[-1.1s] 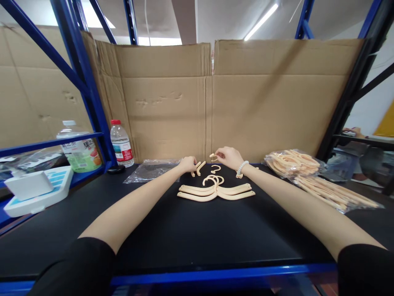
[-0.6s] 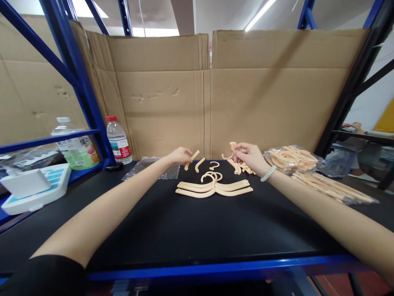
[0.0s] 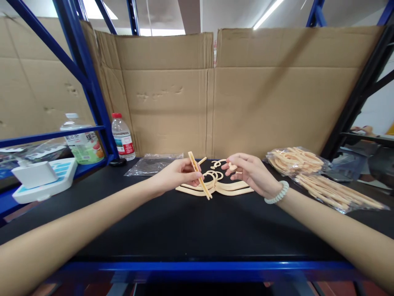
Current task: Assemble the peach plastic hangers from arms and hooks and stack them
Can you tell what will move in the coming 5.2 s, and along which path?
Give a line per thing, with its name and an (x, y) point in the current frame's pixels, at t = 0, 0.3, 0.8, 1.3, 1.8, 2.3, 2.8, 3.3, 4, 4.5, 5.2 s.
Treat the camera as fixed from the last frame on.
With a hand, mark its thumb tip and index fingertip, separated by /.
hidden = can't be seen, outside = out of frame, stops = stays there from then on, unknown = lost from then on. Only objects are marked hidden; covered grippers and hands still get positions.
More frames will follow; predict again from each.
peach plastic hanger arm: (199, 174) (200, 186) (196, 192) (196, 196) (196, 203) (193, 195) (195, 188) (194, 186) (191, 182) (190, 181) (185, 187)
peach plastic hanger hook: (230, 165) (221, 169) (235, 175) (229, 179) (227, 183) (231, 180) (226, 180) (210, 186) (213, 180) stops
peach plastic hanger arm: (234, 166) (234, 166) (234, 166) (234, 166) (234, 166) (234, 166) (234, 166) (234, 166) (235, 165) (235, 163) (225, 172)
left hand: (205, 176)/(201, 173) (208, 186)/(198, 182) (208, 198)/(200, 193) (206, 200)/(201, 200) (208, 206)/(202, 207) (209, 200)/(200, 199) (211, 195)/(203, 188) (217, 204)/(215, 204) (214, 199)/(214, 200) (212, 198)/(212, 198) (212, 203)/(209, 198)
right hand: (230, 159)/(228, 162) (222, 183)/(226, 174) (223, 189)/(225, 184) (222, 197)/(222, 198) (218, 199)/(224, 199) (221, 194)/(224, 194) (216, 197)/(218, 196) (241, 163)/(238, 162) (239, 171)/(235, 171) (238, 163)/(234, 165) (230, 175)/(233, 164)

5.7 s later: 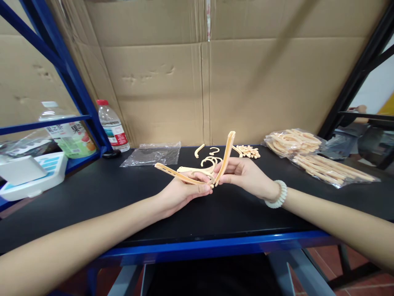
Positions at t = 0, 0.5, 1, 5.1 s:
peach plastic hanger arm: (183, 177) (183, 176) (179, 170) (193, 182)
peach plastic hanger hook: (209, 171) (207, 172) (199, 166) (213, 160)
peach plastic hanger arm: (226, 158) (226, 165) (221, 163) (233, 178)
right hand: (218, 181)/(214, 172) (216, 188)/(214, 181) (211, 185)/(211, 176) (238, 182)/(242, 179)

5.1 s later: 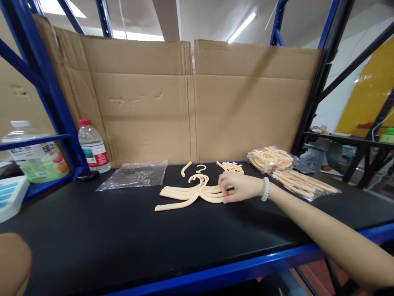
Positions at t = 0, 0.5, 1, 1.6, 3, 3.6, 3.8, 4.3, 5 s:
peach plastic hanger arm: (185, 168) (185, 168) (185, 168) (185, 168) (183, 163) (184, 193) (186, 198) (182, 202) (182, 206)
peach plastic hanger hook: (201, 168) (201, 168) (201, 168) (201, 168) (210, 155) (205, 184) (207, 177) (212, 180) (209, 185)
right hand: (224, 203)/(227, 199) (224, 202)/(227, 199) (215, 197)/(209, 180) (209, 199)/(207, 182) (212, 154)/(211, 156) (207, 190)/(205, 189) (207, 195)/(210, 183) (208, 194)/(208, 197) (205, 195)/(206, 199)

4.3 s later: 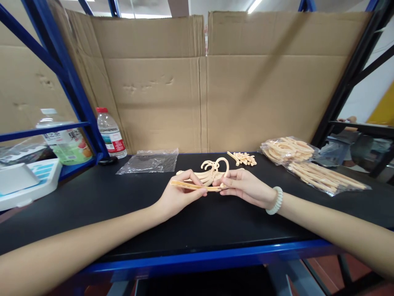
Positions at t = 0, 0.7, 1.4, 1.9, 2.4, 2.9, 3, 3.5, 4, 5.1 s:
peach plastic hanger arm: (195, 187) (194, 190) (196, 193) (197, 192) (194, 185) (201, 172) (202, 172) (194, 173) stops
peach plastic hanger hook: (225, 167) (222, 172) (222, 173) (222, 172) (225, 170) (220, 172) (219, 172) (212, 169) (211, 169) (208, 170)
peach plastic hanger arm: (233, 156) (233, 156) (233, 156) (233, 156) (233, 156) (233, 156) (233, 156) (233, 156) (229, 152) (221, 167)
left hand: (207, 190)/(200, 191) (207, 193)/(199, 193) (209, 195)/(201, 197) (211, 195)/(203, 197) (212, 189)/(200, 190) (216, 191)/(214, 181) (219, 195)/(217, 186) (213, 188)/(206, 187) (212, 187)/(206, 184) (212, 190)/(208, 183)
right hand: (221, 181)/(221, 184) (218, 182)/(218, 185) (218, 184)/(223, 187) (216, 184)/(226, 187) (216, 182)/(221, 184) (212, 190)/(214, 191) (210, 190)/(212, 188) (241, 162)/(236, 165) (238, 149)/(236, 148) (224, 179)/(227, 155)

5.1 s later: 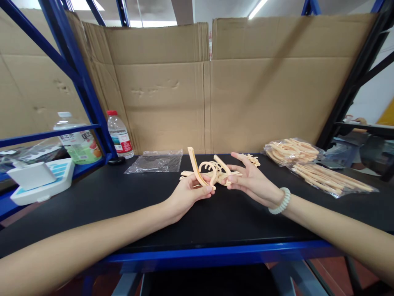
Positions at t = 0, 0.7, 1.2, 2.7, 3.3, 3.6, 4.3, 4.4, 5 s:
peach plastic hanger arm: (196, 171) (195, 175) (197, 175) (190, 166) (199, 189) (200, 189) (201, 189) (201, 191) hidden
peach plastic hanger hook: (212, 169) (210, 179) (211, 179) (209, 153) (217, 169) (218, 169) (216, 171) (217, 172) (215, 160)
peach plastic hanger arm: (225, 167) (229, 169) (229, 174) (230, 168) (234, 186) (235, 187) (231, 187) (231, 189) hidden
assembled peach plastic hanger: (217, 172) (217, 172) (217, 172) (217, 172) (217, 172) (217, 172) (217, 172) (217, 172) (216, 162)
assembled peach plastic hanger: (218, 177) (218, 177) (218, 177) (218, 177) (218, 177) (218, 177) (218, 177) (218, 177) (216, 165)
left hand: (216, 189)/(212, 182) (216, 194)/(209, 189) (216, 196)/(211, 190) (184, 164)/(182, 160) (186, 188)/(185, 188) (186, 187)/(186, 190) (210, 202)/(213, 179) (214, 206)/(214, 183) (213, 183)/(207, 167)
right hand: (227, 178)/(231, 156) (222, 190)/(220, 183) (220, 192)/(217, 188) (243, 169)/(245, 165) (248, 185)/(247, 182) (248, 187)/(249, 186) (225, 190)/(225, 171) (221, 194)/(223, 175) (221, 173)/(221, 165)

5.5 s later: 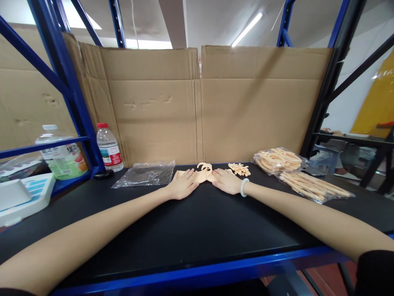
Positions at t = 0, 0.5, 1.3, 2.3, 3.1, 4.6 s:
left hand: (199, 183)/(198, 173) (200, 183)/(197, 172) (199, 202)/(209, 200) (227, 228)/(233, 195) (232, 232)/(233, 206) (196, 198)/(201, 192)
right hand: (213, 182)/(211, 173) (211, 180)/(210, 170) (216, 183)/(210, 176) (235, 187)/(226, 187) (230, 181)/(224, 183) (243, 167)/(238, 169)

